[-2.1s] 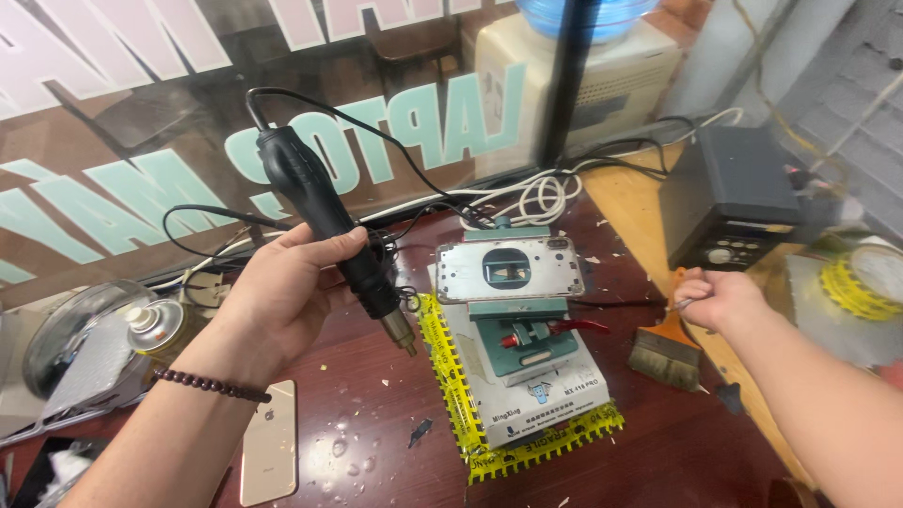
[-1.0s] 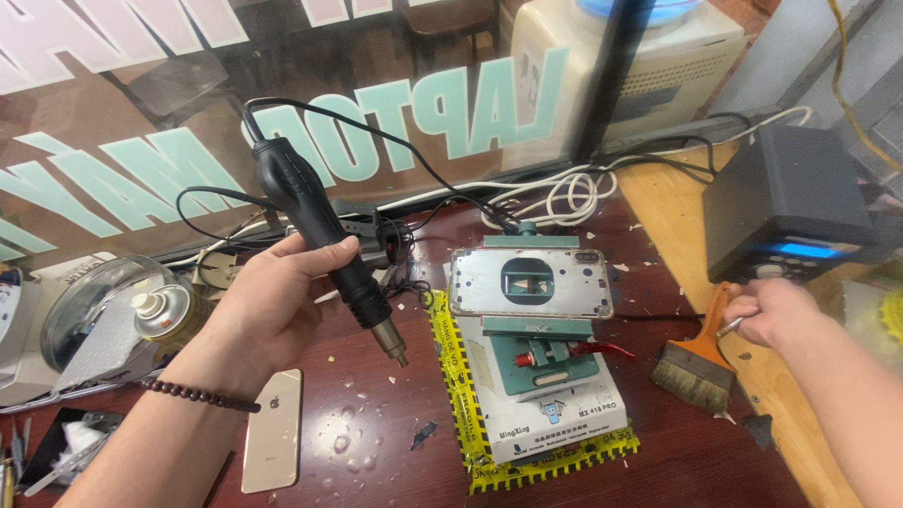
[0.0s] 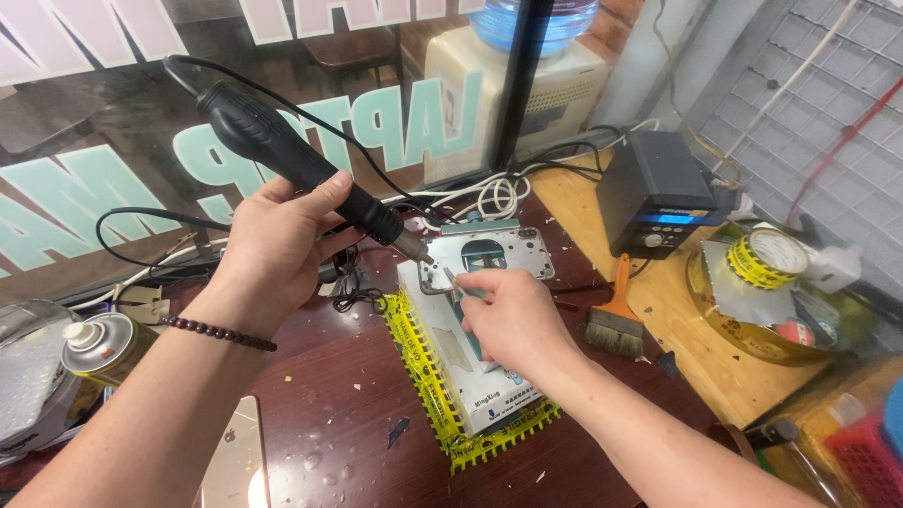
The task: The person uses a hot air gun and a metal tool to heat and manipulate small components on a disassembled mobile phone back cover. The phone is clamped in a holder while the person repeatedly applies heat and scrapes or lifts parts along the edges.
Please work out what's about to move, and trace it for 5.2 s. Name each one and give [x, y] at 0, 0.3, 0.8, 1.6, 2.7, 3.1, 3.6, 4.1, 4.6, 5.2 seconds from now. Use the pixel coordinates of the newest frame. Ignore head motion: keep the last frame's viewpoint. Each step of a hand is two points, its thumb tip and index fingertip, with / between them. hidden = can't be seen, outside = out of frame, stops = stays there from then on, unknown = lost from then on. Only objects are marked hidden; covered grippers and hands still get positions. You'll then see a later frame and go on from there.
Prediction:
black hot air gun: [306, 172] [304, 167] [293, 172] [289, 192] [290, 196] [289, 189] [298, 172] [303, 162] [306, 159] [284, 159]
slim metal scraping tool: [457, 286] [455, 278] [460, 288] [446, 299] [441, 299] [441, 299] [441, 290] [439, 275] [437, 270] [459, 251]
left hand: [341, 176]/[342, 184] [341, 173]/[340, 173] [329, 176]/[327, 184] [321, 197]/[320, 203] [325, 201]/[324, 207] [325, 193]/[324, 197] [333, 178]/[331, 184] [341, 171]/[340, 173] [343, 170]/[340, 170] [321, 164]/[318, 166]
right hand: [466, 304]/[458, 284] [461, 295]/[460, 290] [467, 303]/[467, 303] [458, 318]/[452, 309] [449, 316]/[444, 308] [438, 316]/[437, 305] [445, 307]/[446, 295] [444, 291]/[446, 281] [443, 289]/[444, 278] [472, 256]/[462, 248]

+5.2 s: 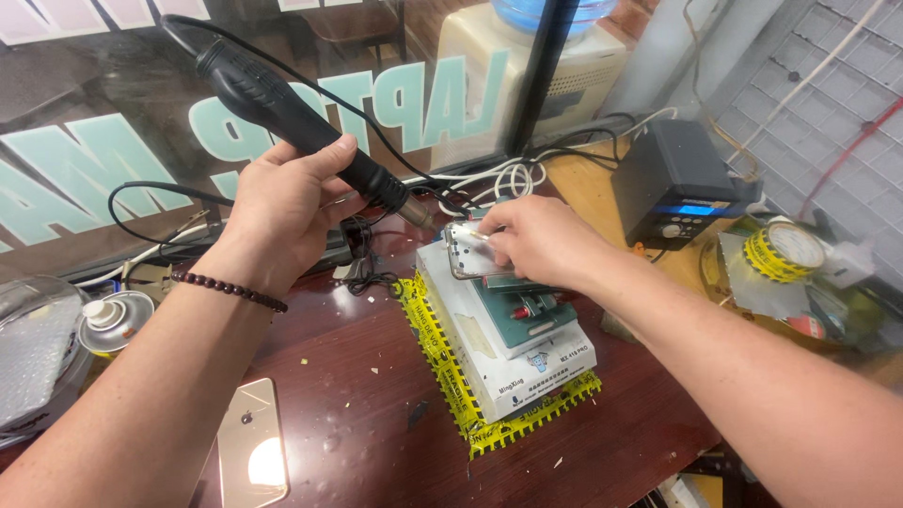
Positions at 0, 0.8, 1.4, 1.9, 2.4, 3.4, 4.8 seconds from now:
slim metal scraping tool: [480, 236] [461, 228] [453, 231] stops
right hand: [494, 241]/[482, 233] [482, 227]/[462, 225] [473, 230]/[455, 230] [467, 233]/[450, 232] [480, 228]/[457, 227] [478, 226]/[457, 227] [472, 226]/[449, 227]

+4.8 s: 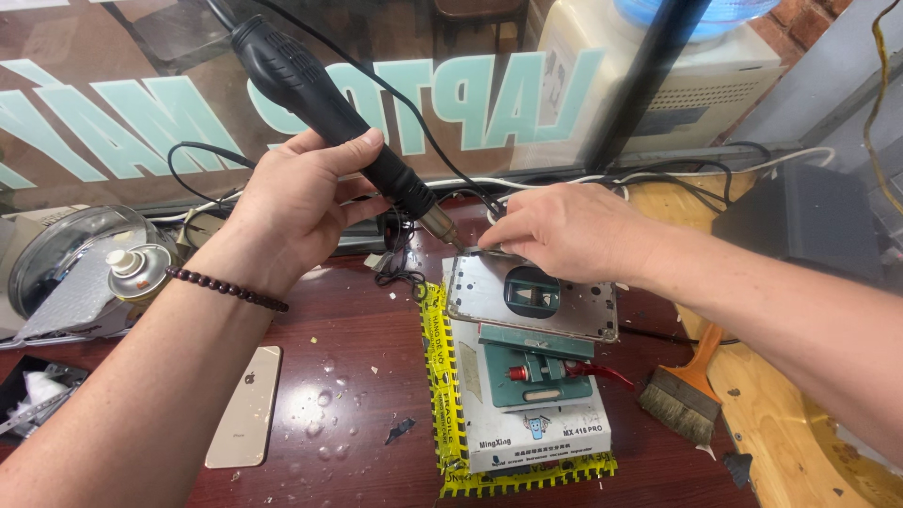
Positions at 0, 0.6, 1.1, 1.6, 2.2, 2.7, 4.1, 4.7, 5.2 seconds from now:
black hot air gun: [340, 128] [335, 132] [332, 134] [340, 135] [352, 146] [316, 173] [360, 204] [373, 192] [408, 182]
slim metal scraping tool: [485, 251] [487, 251] [485, 250] [492, 255] [501, 255] [514, 259] [634, 289] [561, 307] [554, 317]
left hand: [374, 135]/[373, 141] [370, 140]/[368, 146] [361, 139]/[360, 144] [370, 139]/[369, 146] [378, 155]/[379, 159] [344, 180]/[348, 184] [382, 211]/[384, 210] [406, 197]/[405, 200] [439, 194]/[436, 190]
right hand: [507, 251]/[483, 245] [510, 249]/[486, 244] [505, 250]/[492, 244] [509, 259]/[511, 258] [510, 264]/[521, 263] [534, 272]/[537, 265] [625, 312]/[625, 291] [590, 315]/[560, 308] [585, 323]/[561, 316]

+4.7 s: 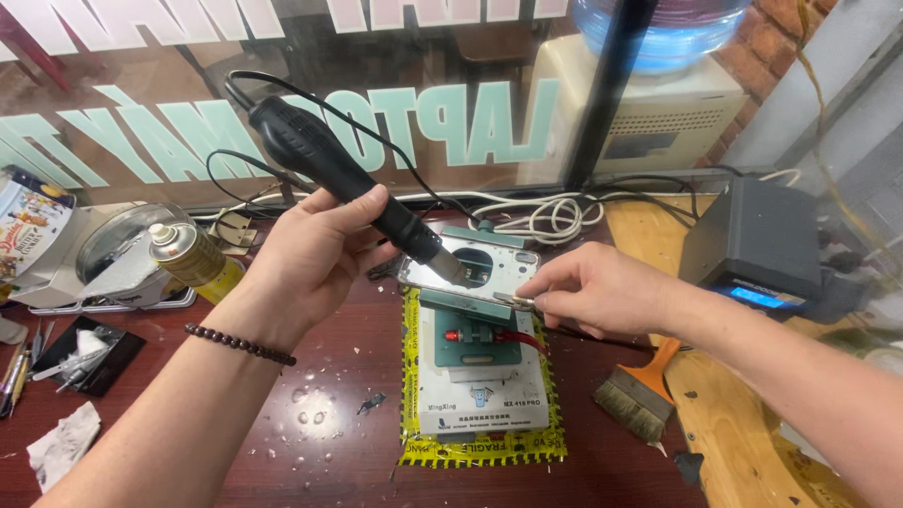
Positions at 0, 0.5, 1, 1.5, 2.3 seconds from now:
black hot air gun: [351, 188] [378, 180] [365, 171] [332, 166] [302, 174]
slim metal scraping tool: [519, 301] [513, 309] [482, 303] [466, 297] [434, 294]
left hand: [377, 193]/[378, 197] [402, 190]/[403, 189] [390, 183]/[392, 179] [360, 182]/[357, 179] [331, 182]/[329, 181]
right hand: [542, 307]/[521, 303] [538, 314]/[521, 310] [506, 308]/[486, 310] [492, 301]/[475, 302] [454, 296]/[437, 295]

